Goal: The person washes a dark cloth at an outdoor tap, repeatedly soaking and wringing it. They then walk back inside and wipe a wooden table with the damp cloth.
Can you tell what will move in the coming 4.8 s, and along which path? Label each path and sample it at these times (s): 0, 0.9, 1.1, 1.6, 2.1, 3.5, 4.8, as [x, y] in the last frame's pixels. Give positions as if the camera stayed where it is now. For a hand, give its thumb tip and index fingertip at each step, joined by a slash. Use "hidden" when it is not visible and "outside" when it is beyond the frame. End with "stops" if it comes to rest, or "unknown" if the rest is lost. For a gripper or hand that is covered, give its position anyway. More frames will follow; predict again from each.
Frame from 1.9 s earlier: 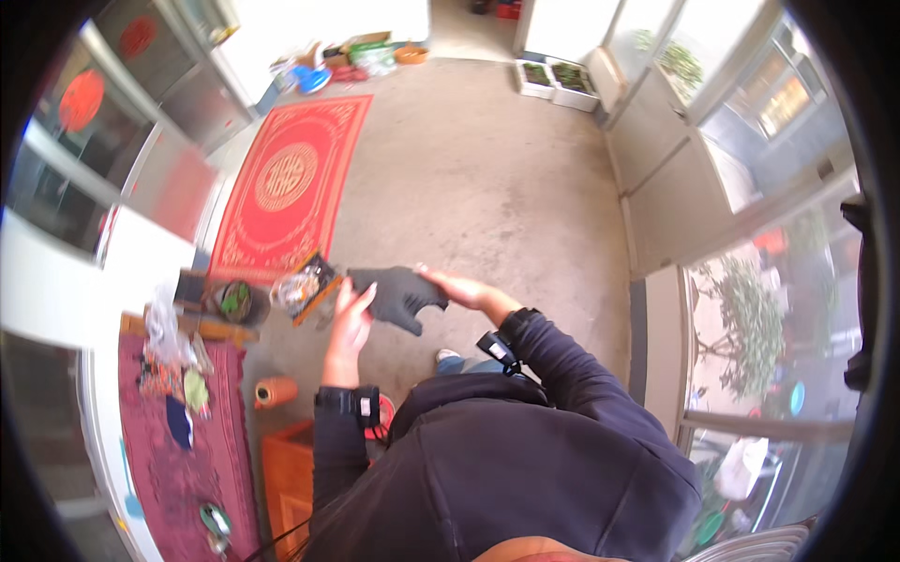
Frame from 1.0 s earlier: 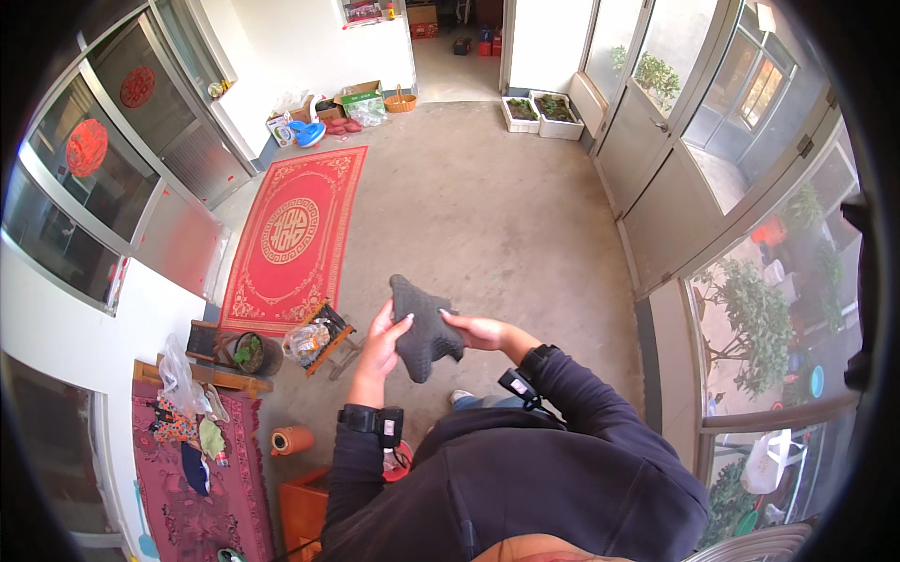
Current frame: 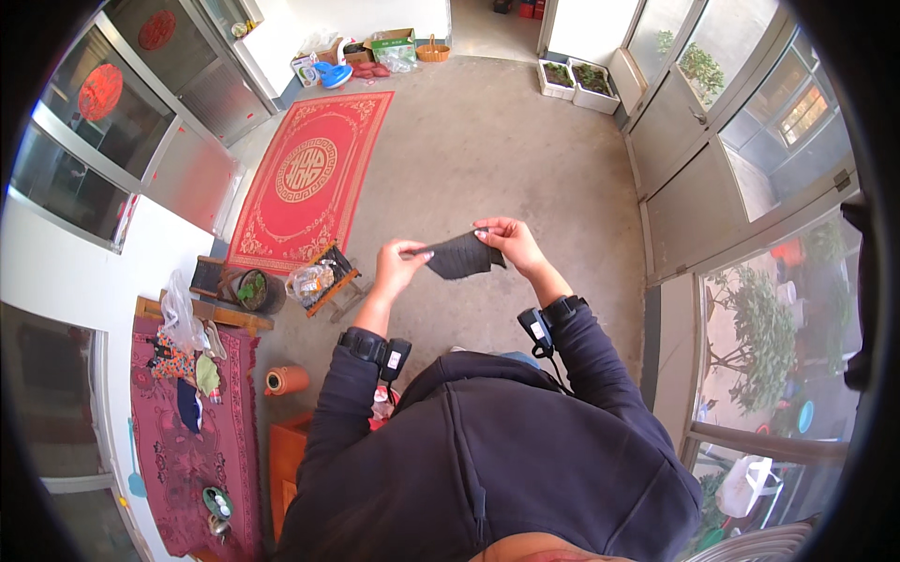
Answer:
dark grey cloth: [463, 256] [486, 284] [514, 251] [617, 172] [677, 177] [711, 166] [693, 116]
metal door with glass pane: [682, 104] [682, 104] [682, 104] [682, 104] [682, 104] [682, 104] [627, 64]
left hand: [428, 257]/[425, 249] [465, 243]/[469, 248] [499, 217]/[501, 224] [597, 141]/[601, 146] [623, 94]/[626, 101] [676, 127]/[683, 129] [615, 68]/[604, 71]
right hand: [480, 237]/[474, 228] [517, 259]/[521, 262] [544, 234]/[534, 237] [634, 170]/[623, 172] [691, 173]/[684, 175] [718, 166]/[719, 171] [698, 114]/[696, 117]

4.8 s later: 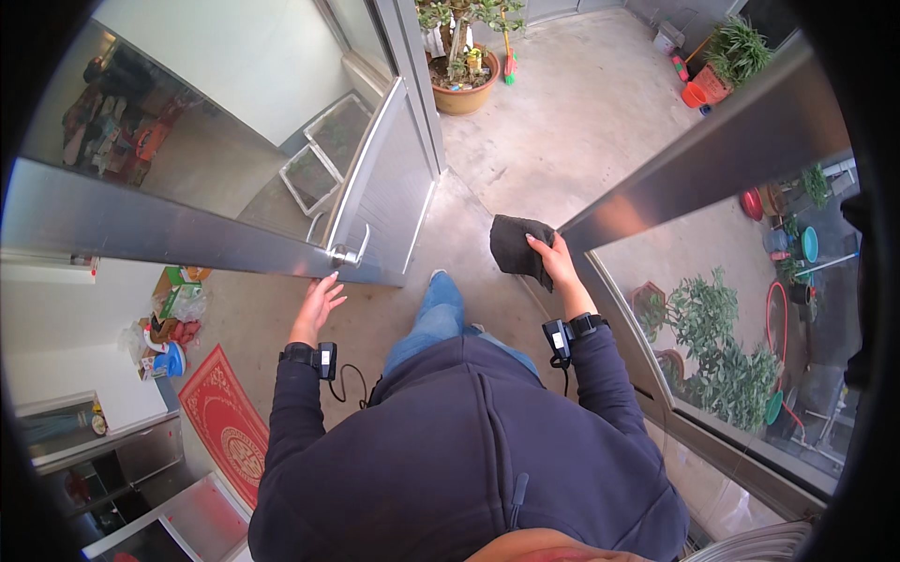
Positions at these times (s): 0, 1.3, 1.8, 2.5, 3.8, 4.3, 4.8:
dark grey cloth: [520, 247] [565, 78] [594, 82] [569, 49] [639, 100] [653, 116] [667, 131]
metal door with glass pane: [345, 183] [279, 113] [306, 126] [377, 198] [457, 155] [463, 146] [640, 13]
left hand: [330, 277]/[325, 272] [343, 150]/[349, 154] [411, 121]/[413, 128] [428, 288]/[425, 298] [510, 263]/[501, 276] [511, 250]/[499, 259] [497, 215]/[483, 222]
right hand: [530, 237]/[528, 229] [575, 73]/[575, 73] [603, 75]/[603, 76] [576, 41]/[574, 42] [646, 94]/[643, 95] unknown

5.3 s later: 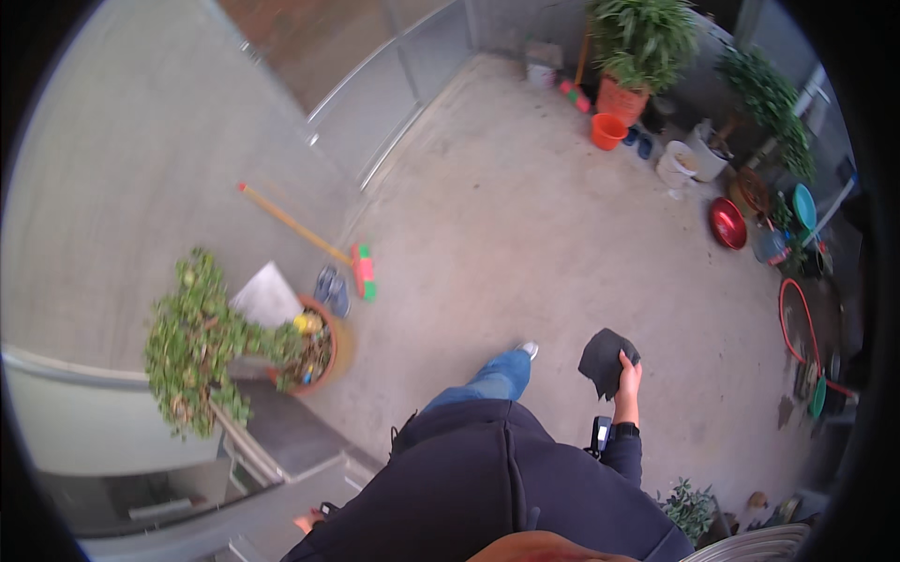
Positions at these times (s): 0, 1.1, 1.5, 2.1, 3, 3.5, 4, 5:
dark grey cloth: [606, 361] [785, 339] [799, 325] [827, 305] [803, 235] [850, 271] [848, 263] [861, 322]
left hand: [288, 499]/[295, 500] [783, 303]/[774, 310] [805, 317]/[798, 321] [831, 297]/[826, 300] [805, 226]/[803, 230] [853, 268]/[850, 268] [850, 257]/[848, 259] unknown
right hand: [623, 352]/[623, 345] [793, 347]/[791, 343] [807, 330]/[803, 327] [829, 357]/[827, 356] [847, 368]/[844, 367] [853, 365]/[850, 365] unknown

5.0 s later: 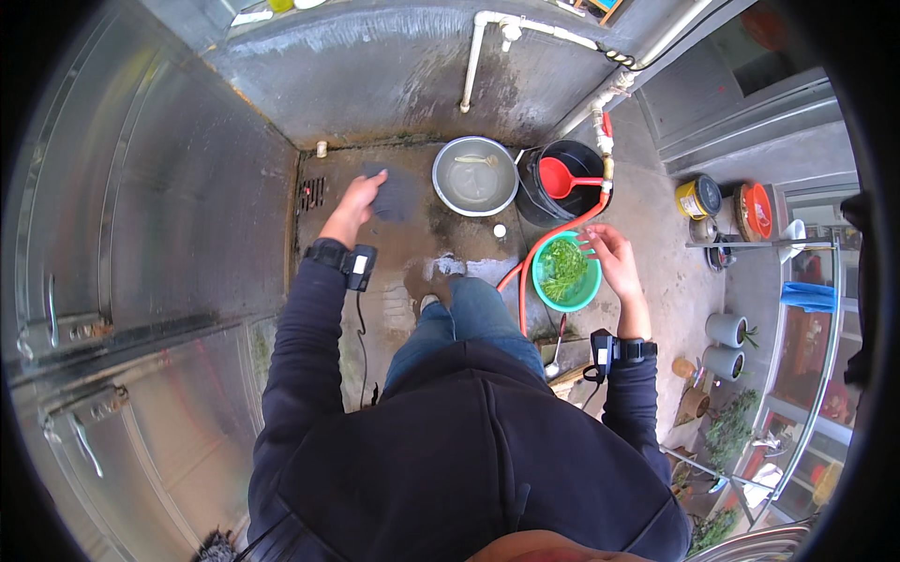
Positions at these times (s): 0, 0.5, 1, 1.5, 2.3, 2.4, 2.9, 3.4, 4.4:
dark grey cloth: [385, 194] [455, 117] [485, 97] [493, 91] [497, 94] [498, 98] [497, 94] [493, 98] [488, 87]
left hand: [383, 172]/[387, 179] [452, 95]/[458, 106] [477, 78]/[486, 86] [489, 75]/[500, 79] [498, 84]/[501, 86] [501, 84]/[504, 86] [488, 76]/[479, 83] [496, 81]/[498, 83] [483, 74]/[495, 86]
right hand: [591, 233]/[585, 228] [536, 92]/[537, 88] [499, 52]/[511, 38] [505, 54]/[503, 37] [528, 84]/[521, 94] [520, 86]/[508, 95] [505, 80]/[503, 88] [499, 88]/[502, 95] [488, 86]/[492, 78]

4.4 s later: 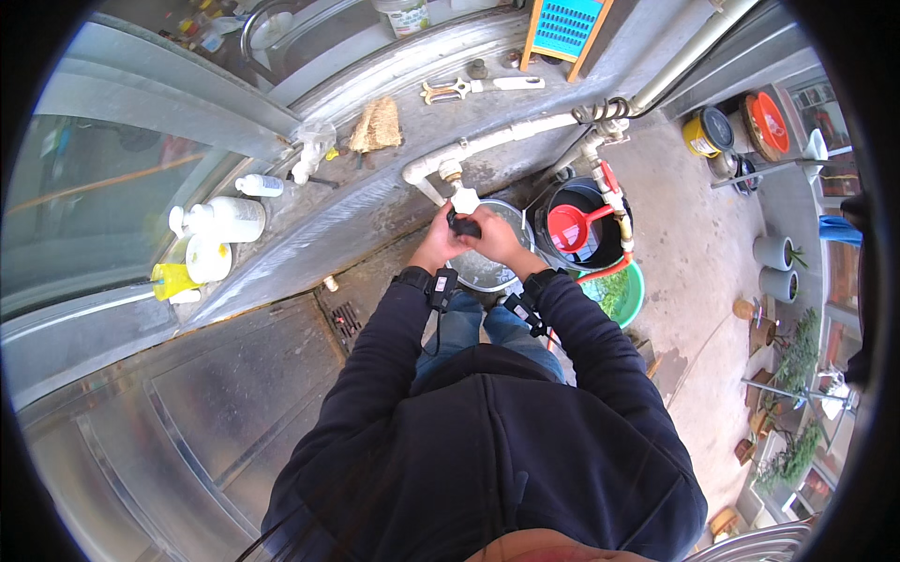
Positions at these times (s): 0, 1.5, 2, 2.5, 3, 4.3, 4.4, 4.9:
left hand: [450, 200]/[470, 208] [469, 221]/[475, 212] [464, 212]/[469, 213] [464, 208]/[468, 199] [463, 211]/[467, 199] [469, 205]/[470, 204] [467, 206]/[467, 202] [470, 212]/[473, 210]
right hand: [465, 235]/[465, 218] [471, 204]/[476, 197] [476, 202]/[479, 198] [479, 209]/[489, 196] [493, 198]/[484, 205] [478, 203]/[484, 187] [482, 206]/[484, 180] [462, 221]/[450, 195]

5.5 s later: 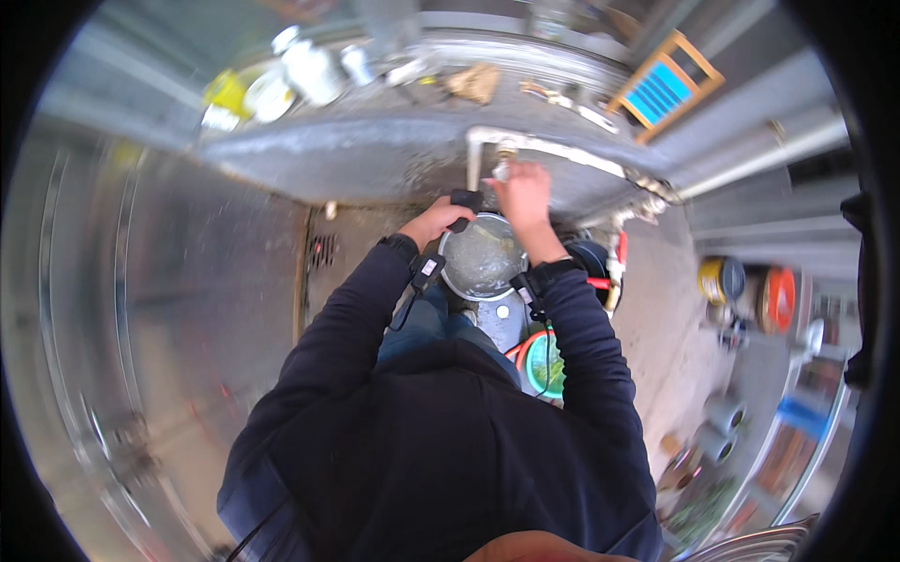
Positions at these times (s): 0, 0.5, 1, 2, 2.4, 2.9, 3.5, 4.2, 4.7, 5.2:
dark grey cloth: [463, 208] [395, 236] [360, 247] [217, 263] [197, 244] [196, 225] [205, 214] [202, 224] [207, 222] hidden
left hand: [473, 215]/[474, 207] [407, 244]/[408, 230] [364, 269]/[350, 235] [230, 273]/[226, 258] [207, 250]/[203, 236] [211, 231]/[201, 223] [204, 225]/[199, 217] [214, 229]/[211, 230] stops
right hand: [492, 184]/[510, 171] [463, 228]/[459, 190] [375, 255]/[348, 229] [221, 273]/[211, 247] [194, 257]/[186, 238] [204, 226]/[182, 218] [210, 219]/[207, 210] [210, 223]/[192, 222] [213, 222]/[214, 218] [213, 223]/[215, 220]

